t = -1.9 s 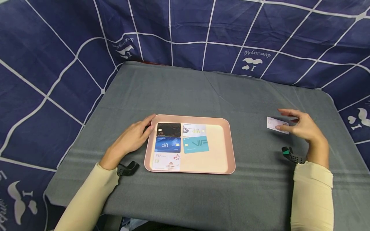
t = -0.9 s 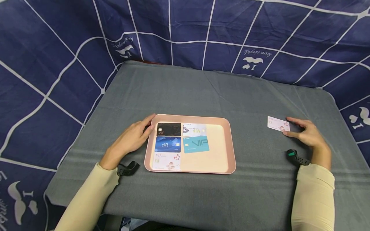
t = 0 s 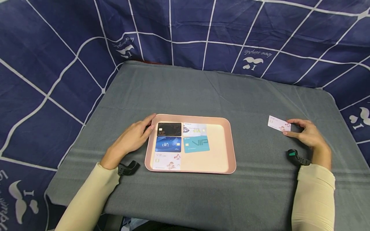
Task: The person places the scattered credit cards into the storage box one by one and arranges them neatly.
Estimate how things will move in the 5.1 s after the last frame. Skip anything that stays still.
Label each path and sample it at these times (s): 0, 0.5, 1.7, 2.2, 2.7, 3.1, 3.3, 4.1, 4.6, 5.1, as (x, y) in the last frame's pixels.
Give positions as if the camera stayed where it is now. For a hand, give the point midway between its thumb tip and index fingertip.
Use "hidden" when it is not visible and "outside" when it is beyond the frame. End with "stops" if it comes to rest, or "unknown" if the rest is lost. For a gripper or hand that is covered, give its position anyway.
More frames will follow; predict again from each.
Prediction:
pale pink floral VIP card: (279, 124) (280, 124) (280, 125) (279, 125) (280, 122) (280, 118) (279, 116) (265, 113) (256, 115) (248, 117)
right hand: (287, 128) (287, 129) (286, 129) (286, 129) (286, 127) (286, 123) (285, 121) (273, 118) (263, 120) (255, 122)

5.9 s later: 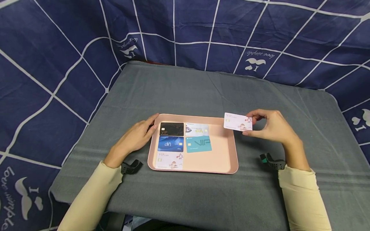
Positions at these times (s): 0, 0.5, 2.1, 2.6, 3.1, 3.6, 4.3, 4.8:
pale pink floral VIP card: (238, 123) (229, 127) (208, 149) (204, 156) (200, 160) stops
right hand: (245, 127) (236, 131) (214, 153) (210, 160) (207, 163) (207, 162) (204, 148) (205, 150)

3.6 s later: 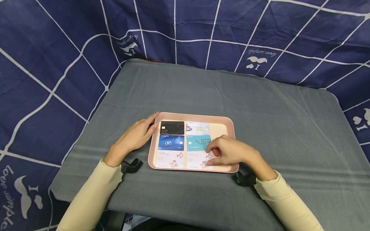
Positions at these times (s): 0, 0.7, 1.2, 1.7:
right hand: (207, 162) (205, 147) (206, 150) (208, 144)

